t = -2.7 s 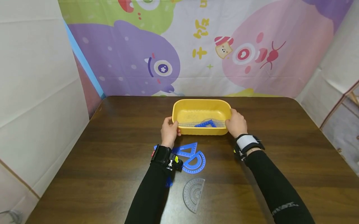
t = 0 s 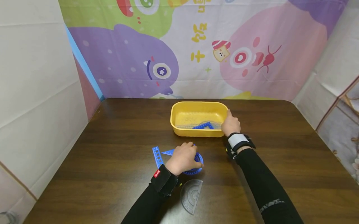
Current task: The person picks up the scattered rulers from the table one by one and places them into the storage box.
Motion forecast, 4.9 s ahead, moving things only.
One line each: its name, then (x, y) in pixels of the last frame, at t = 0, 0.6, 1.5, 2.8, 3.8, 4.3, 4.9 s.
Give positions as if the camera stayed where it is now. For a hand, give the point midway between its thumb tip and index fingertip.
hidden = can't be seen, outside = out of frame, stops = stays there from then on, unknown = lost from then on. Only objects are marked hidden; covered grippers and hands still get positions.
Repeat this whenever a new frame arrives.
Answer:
blue protractor: (195, 166) (199, 163) (201, 164) (203, 146) (200, 123) stops
left hand: (197, 156) (197, 166) (196, 163) (200, 145) (197, 123) stops

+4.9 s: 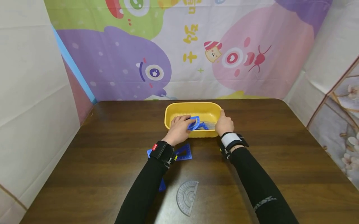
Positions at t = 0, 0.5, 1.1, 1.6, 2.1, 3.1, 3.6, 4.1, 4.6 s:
left hand: (191, 125) (188, 127) (185, 143) (187, 152) (186, 153) (186, 152) (187, 154) (187, 153) (192, 149)

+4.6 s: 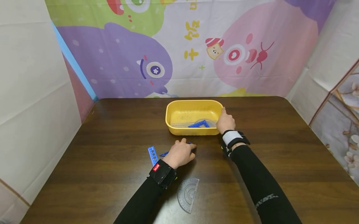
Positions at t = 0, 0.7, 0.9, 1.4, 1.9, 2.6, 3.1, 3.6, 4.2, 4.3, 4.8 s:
blue set square: (185, 147) (166, 156) (170, 152) (180, 144) (190, 136) (191, 123) (191, 118) (190, 119) (190, 122) (191, 124) (198, 123)
left hand: (193, 147) (188, 147) (187, 145) (189, 142) (186, 136) (187, 123) (186, 118) (186, 119) (186, 121) stops

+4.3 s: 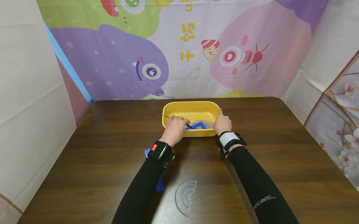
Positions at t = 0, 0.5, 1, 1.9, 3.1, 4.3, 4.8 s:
blue set square: (187, 125) (195, 125) (196, 122) stops
left hand: (184, 123) (185, 123) (185, 125) (189, 138) (191, 167) (191, 182) (191, 184)

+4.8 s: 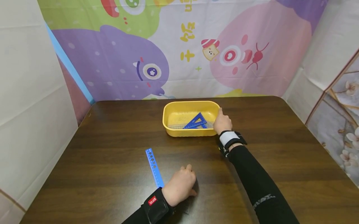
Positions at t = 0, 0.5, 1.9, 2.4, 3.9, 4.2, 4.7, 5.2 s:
clear gray protractor: (187, 202) hidden hidden (174, 140) hidden hidden hidden (192, 122)
left hand: (191, 183) (191, 183) (192, 155) (193, 138) (194, 122) (194, 123) stops

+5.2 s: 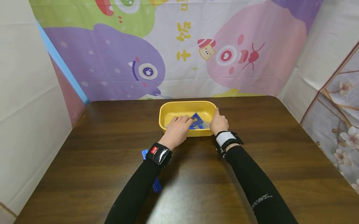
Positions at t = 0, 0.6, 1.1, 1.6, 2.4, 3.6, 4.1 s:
blue straight ruler: (157, 185) (157, 185) (157, 185) (157, 185) (153, 172) (162, 169) (164, 163)
left hand: (188, 124) (181, 130) (173, 138) (165, 149) (153, 166) (156, 168) (155, 161)

